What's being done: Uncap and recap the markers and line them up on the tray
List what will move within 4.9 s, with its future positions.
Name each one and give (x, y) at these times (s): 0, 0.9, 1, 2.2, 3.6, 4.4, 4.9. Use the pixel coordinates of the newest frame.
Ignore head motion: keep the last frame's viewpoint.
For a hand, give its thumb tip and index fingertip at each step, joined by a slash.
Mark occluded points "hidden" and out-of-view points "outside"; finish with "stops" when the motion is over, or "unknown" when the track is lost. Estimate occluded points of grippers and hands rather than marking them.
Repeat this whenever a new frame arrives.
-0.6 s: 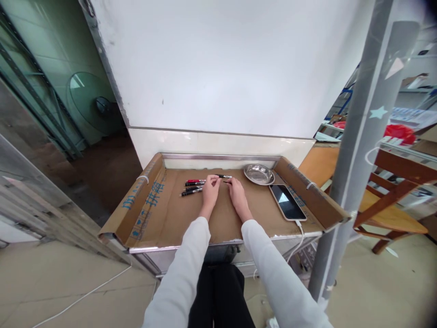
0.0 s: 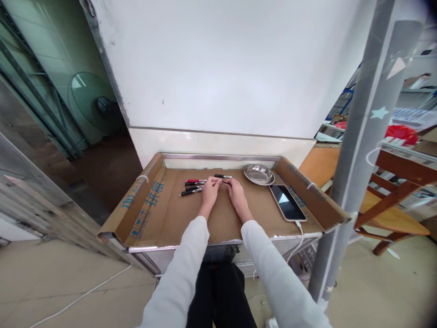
black marker pen: (223, 176) (223, 176) (223, 176) (222, 187) (198, 195) (193, 195) (193, 195)
left hand: (221, 179)/(220, 181) (223, 180)/(223, 183) (224, 181)/(224, 182) (221, 189)/(222, 188) (199, 197)/(202, 193) (218, 200)/(222, 196) (217, 199)/(221, 196)
right hand: (228, 184)/(224, 184) (228, 183)/(224, 183) (228, 184)/(224, 182) (233, 187)/(228, 186) (230, 193)/(225, 180) stops

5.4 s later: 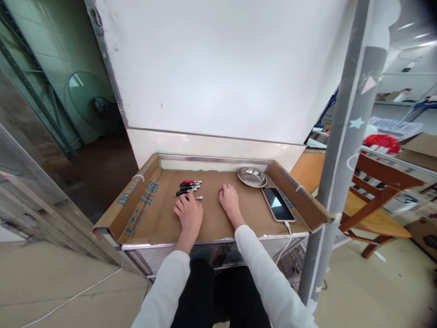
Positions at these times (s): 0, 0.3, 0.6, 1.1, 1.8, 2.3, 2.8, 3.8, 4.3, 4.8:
black marker pen: (193, 199) (209, 192) (215, 183) (216, 177) (211, 177) (212, 176) (215, 184) stops
left hand: (195, 202)/(193, 195) (209, 193)/(210, 192) (215, 185)/(215, 178) (209, 178)/(210, 172) (205, 173)/(204, 170) (206, 173)/(205, 170) (213, 187)/(214, 184) (213, 188)/(215, 187) (210, 186)/(210, 184) (194, 187)/(196, 188)
right hand: (224, 191)/(220, 191) (220, 188)/(216, 188) (227, 176)/(222, 179) (225, 178)/(224, 179) (221, 181)/(221, 179) (221, 183)/(222, 179) (227, 179)/(228, 177) (220, 189)/(216, 188) stops

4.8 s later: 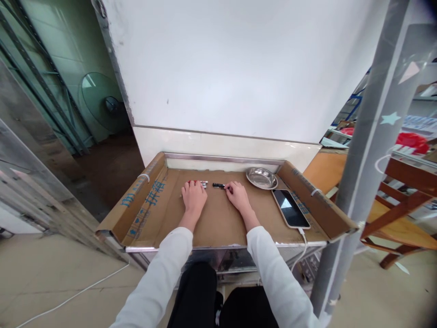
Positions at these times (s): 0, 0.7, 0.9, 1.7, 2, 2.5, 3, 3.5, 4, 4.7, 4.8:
black marker pen: (192, 191) (205, 189) (220, 187) (221, 185) (218, 183) (217, 183) (222, 189) (221, 193) (219, 190) stops
left hand: (200, 187)/(202, 189) (209, 188)/(214, 184) (221, 191)/(224, 183) (217, 184)/(214, 180) (213, 182)/(212, 176) (209, 181)/(210, 177) (217, 194)/(220, 194) (214, 191)/(217, 190) (217, 194)/(220, 192) (215, 190)/(217, 187) (215, 190)/(217, 187)
right hand: (229, 190)/(225, 190) (230, 184)/(226, 183) (230, 179)/(224, 180) (226, 185)/(224, 183) (227, 185)/(226, 182) (229, 185)/(230, 181) (229, 183)/(231, 181) (221, 196)/(217, 193) (227, 195)/(221, 191) (227, 193)/(223, 190) (228, 192)/(223, 189)

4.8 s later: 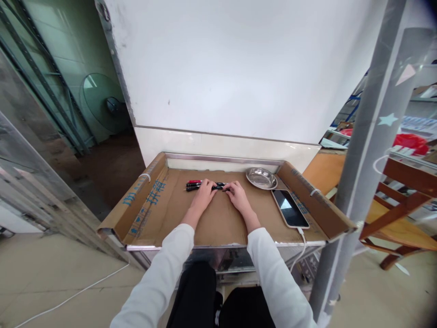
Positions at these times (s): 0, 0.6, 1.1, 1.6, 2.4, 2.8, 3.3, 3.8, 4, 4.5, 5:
black marker pen: (195, 188) (195, 188) (197, 187) (198, 187) (219, 181) (224, 179) (222, 181) (220, 179) (220, 179) (225, 198) (222, 194)
left hand: (215, 190)/(217, 187) (217, 190)/(219, 190) (201, 185)/(201, 183) (208, 185)/(206, 185) (217, 184)/(215, 176) (219, 186)/(221, 174) (218, 184)/(220, 177) (215, 182)/(216, 176) (213, 181)/(214, 175) (220, 198)/(220, 200) (214, 192)/(217, 192)
right hand: (228, 192)/(223, 189) (228, 190)/(226, 189) (228, 188)/(229, 187) (233, 184)/(231, 186) (230, 181)/(229, 181) (230, 182)/(230, 181) (231, 182)/(230, 180) (230, 183)/(231, 180) (230, 184)/(231, 180) (234, 182)/(236, 182) (222, 197)/(219, 194)

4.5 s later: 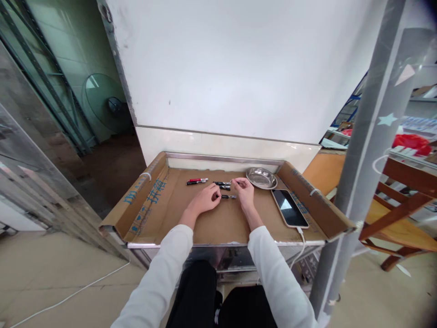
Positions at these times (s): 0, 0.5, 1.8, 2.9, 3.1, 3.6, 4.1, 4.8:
black marker pen: (196, 183) (196, 183) (196, 183) (224, 183) (224, 186) (221, 184) (222, 186) (219, 196)
left hand: (220, 197)/(220, 199) (214, 191)/(217, 191) (198, 185)/(198, 181) (221, 186)/(220, 177) (221, 188)/(224, 180) (214, 182)/(217, 173) (217, 188)/(220, 186) (215, 196)/(219, 194)
right hand: (234, 181)/(236, 181) (222, 196)/(219, 194) (227, 191)/(223, 191) (230, 183)/(230, 181) (229, 185)/(228, 182) (231, 184)/(231, 181) (234, 184)/(236, 181) (221, 198)/(220, 196)

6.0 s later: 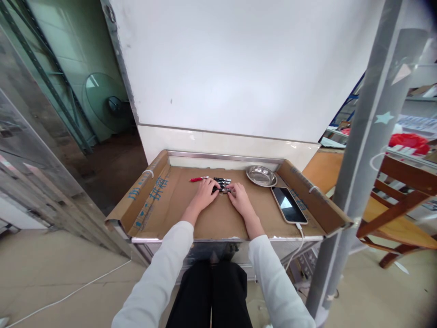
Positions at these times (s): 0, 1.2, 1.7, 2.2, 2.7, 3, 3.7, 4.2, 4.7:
red marker pen: (199, 179) (218, 176) (224, 186) (226, 186) (221, 185) (223, 192) (220, 197) (220, 194) (222, 195)
left hand: (218, 190)/(219, 188) (213, 179)/(216, 175) (225, 189)/(226, 181) (222, 187)/(223, 179) (213, 182)/(212, 177) (219, 191)/(219, 190) (217, 199)/(220, 197) (219, 196)/(219, 192) (214, 191)/(215, 189)
right hand: (230, 193)/(226, 189) (238, 183)/(232, 183) (238, 183)/(234, 184) (232, 189)/(230, 186) (230, 190)/(231, 187) (237, 187)/(240, 184) (223, 200)/(221, 199) (228, 198)/(226, 197) (232, 195)/(230, 192)

